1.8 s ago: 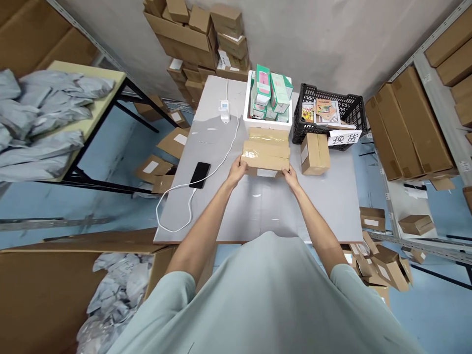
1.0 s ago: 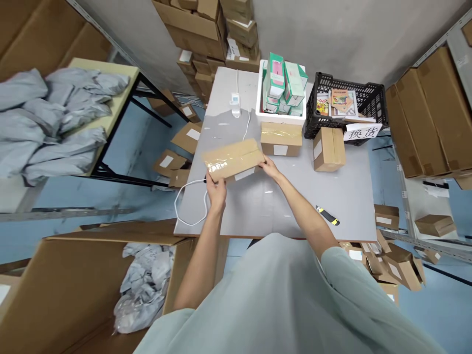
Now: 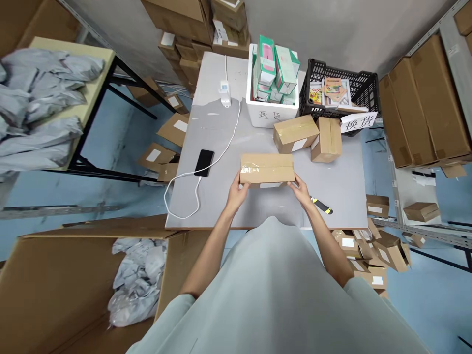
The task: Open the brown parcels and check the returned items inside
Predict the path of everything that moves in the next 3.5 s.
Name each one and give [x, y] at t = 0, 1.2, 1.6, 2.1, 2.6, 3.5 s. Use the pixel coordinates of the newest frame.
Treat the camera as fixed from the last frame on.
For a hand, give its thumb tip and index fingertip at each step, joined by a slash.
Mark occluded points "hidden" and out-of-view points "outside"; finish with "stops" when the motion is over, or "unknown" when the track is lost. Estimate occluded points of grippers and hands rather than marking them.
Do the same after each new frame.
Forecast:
small taped brown parcel: [267, 169] [270, 185] [271, 188] [272, 200] [272, 208] [272, 196]
left hand: [250, 186]/[246, 171] [259, 197]/[254, 187] [259, 208]/[254, 198] [252, 201]/[249, 197] [252, 213]/[249, 206] [251, 197]/[250, 192]
right hand: [285, 181]/[286, 170] [289, 188]/[290, 186] [287, 202]/[289, 193] [293, 198]/[293, 196] [295, 209]/[294, 205] [290, 193]/[290, 191]

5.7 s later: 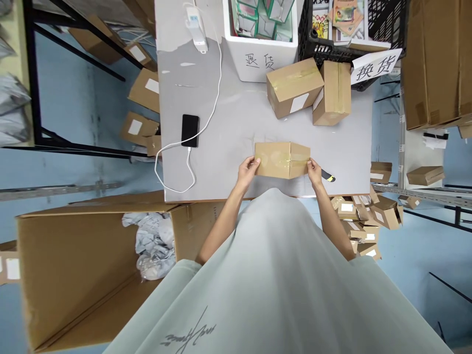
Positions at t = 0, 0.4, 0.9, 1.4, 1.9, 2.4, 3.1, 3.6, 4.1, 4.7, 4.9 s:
small taped brown parcel: [282, 160] [268, 162] [266, 161] [267, 148] [267, 156] [271, 147] [276, 158] [266, 166] [269, 166] stops
yellow and black utility knife: [327, 176] [327, 176] [327, 176] [327, 176] [327, 176] [327, 176] [327, 176] [327, 176] [327, 176] [318, 160] [291, 159]
left hand: [259, 158]/[259, 158] [250, 163]/[247, 161] [253, 164]/[248, 156] [259, 170]/[254, 165] [254, 151]/[250, 142] [250, 150]/[250, 145] [259, 173]/[259, 160] [240, 167]/[240, 162] [253, 168]/[247, 159] [255, 171]/[248, 155] [255, 171]/[251, 156]
right hand: [304, 160]/[301, 156] [284, 159]/[280, 161] [281, 162]/[282, 150] [284, 168]/[283, 167] [279, 149]/[280, 150] [291, 151]/[290, 146] [290, 169]/[291, 153] [266, 183]/[261, 174] [306, 172]/[306, 167] [317, 167]/[316, 163] [292, 163]/[290, 156]

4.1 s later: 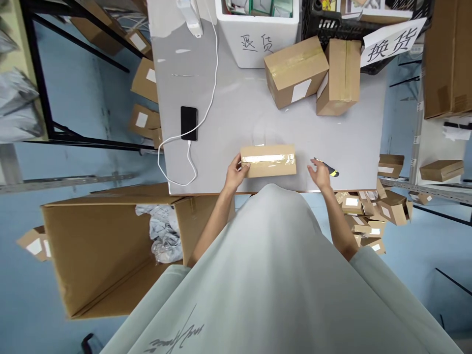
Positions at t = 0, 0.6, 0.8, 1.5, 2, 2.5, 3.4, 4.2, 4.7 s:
small taped brown parcel: [268, 160] [272, 160] [270, 160] [272, 162] [273, 163] [272, 161] [272, 162] [280, 164] [277, 164]
yellow and black utility knife: [330, 169] [321, 154] [289, 153] [252, 165] [251, 166] [247, 164] [310, 160] [319, 174] [316, 177]
left hand: [252, 162]/[246, 153] [253, 166]/[246, 149] [254, 166]/[250, 150] [256, 169]/[254, 152] [256, 169]/[254, 151] [255, 169]/[252, 151] [256, 169]/[248, 152] [288, 169]/[291, 152] [285, 167]/[287, 153]
right hand: [308, 167]/[308, 161] [320, 162]/[319, 156] [292, 158]/[290, 150] [260, 167]/[262, 163] [260, 167]/[262, 164] [258, 166]/[258, 164] [309, 161]/[305, 161] [315, 178]/[309, 176] [306, 181]/[310, 183]

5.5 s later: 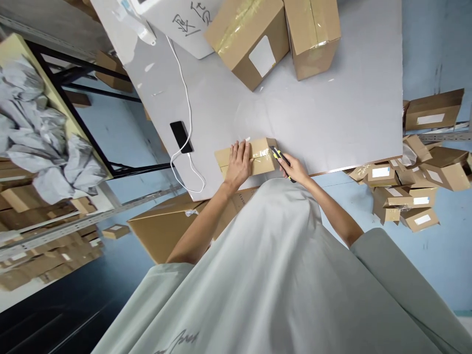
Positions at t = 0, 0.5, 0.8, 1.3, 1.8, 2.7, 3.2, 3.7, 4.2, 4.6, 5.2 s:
yellow and black utility knife: [282, 160] [282, 158] [285, 165] [289, 162] [287, 162] [284, 158] [284, 159] [285, 160] [287, 171] [300, 162] [263, 133]
left hand: [253, 158]/[249, 143] [252, 159]/[248, 143] [253, 157]/[250, 144] [254, 157]/[250, 142] [268, 165]/[257, 141] [270, 166]/[259, 150] [268, 170]/[259, 152] [267, 171]/[260, 156] [268, 174]/[262, 160] [270, 150]/[254, 141] [245, 157]/[244, 167]
right hand: [276, 157]/[277, 161] [275, 157]/[277, 162] [277, 164]/[281, 169] [282, 162]/[282, 164] [280, 163]/[280, 165] [279, 161]/[278, 162] [278, 160]/[278, 163] [276, 161]/[279, 164] [282, 174]/[284, 176] [292, 160]/[296, 163] [260, 138]/[260, 136]

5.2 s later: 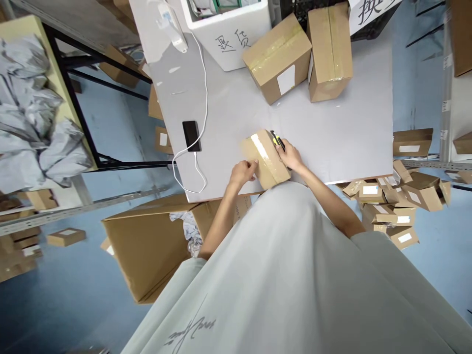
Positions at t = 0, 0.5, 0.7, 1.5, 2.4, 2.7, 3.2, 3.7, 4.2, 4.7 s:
yellow and black utility knife: [278, 142] [280, 126] [309, 148] [303, 155] [302, 156] [300, 156] [306, 169] [308, 159] [311, 159] [305, 158]
left hand: [257, 161]/[255, 171] [276, 177]/[270, 176] [276, 180]/[276, 149] [276, 151]/[271, 137] [275, 153]/[271, 141] [276, 153]/[273, 142] [276, 150]/[273, 139] [267, 148]/[264, 142] [279, 162]/[280, 160] [280, 169]/[276, 156]
right hand: [275, 145]/[274, 144] [273, 131]/[272, 129] [300, 144]/[299, 146] [290, 156]/[288, 151] [289, 155]/[286, 150] [289, 154]/[284, 149] [299, 174]/[293, 168] [298, 160]/[295, 158] [300, 159]/[297, 157] [293, 162]/[289, 156]

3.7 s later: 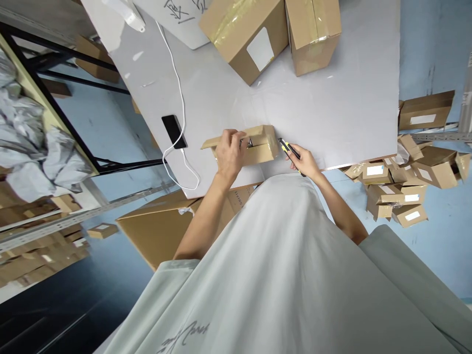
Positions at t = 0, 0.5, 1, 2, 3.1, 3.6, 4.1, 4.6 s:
yellow and black utility knife: [290, 149] [294, 149] [288, 148] [299, 148] [281, 165] stops
left hand: [246, 138]/[245, 132] [263, 153]/[266, 150] [267, 160]/[261, 145] [254, 163]/[251, 157] [242, 157]/[222, 145] [237, 155]/[221, 143] [219, 153]/[207, 140] [249, 158]/[240, 136]
right hand: [284, 150]/[282, 146] [286, 148]/[285, 145] [278, 152]/[275, 145] [303, 150]/[300, 143] [266, 108]/[276, 101] [260, 146]/[268, 118] [278, 142]/[281, 126] [282, 138]/[292, 120]

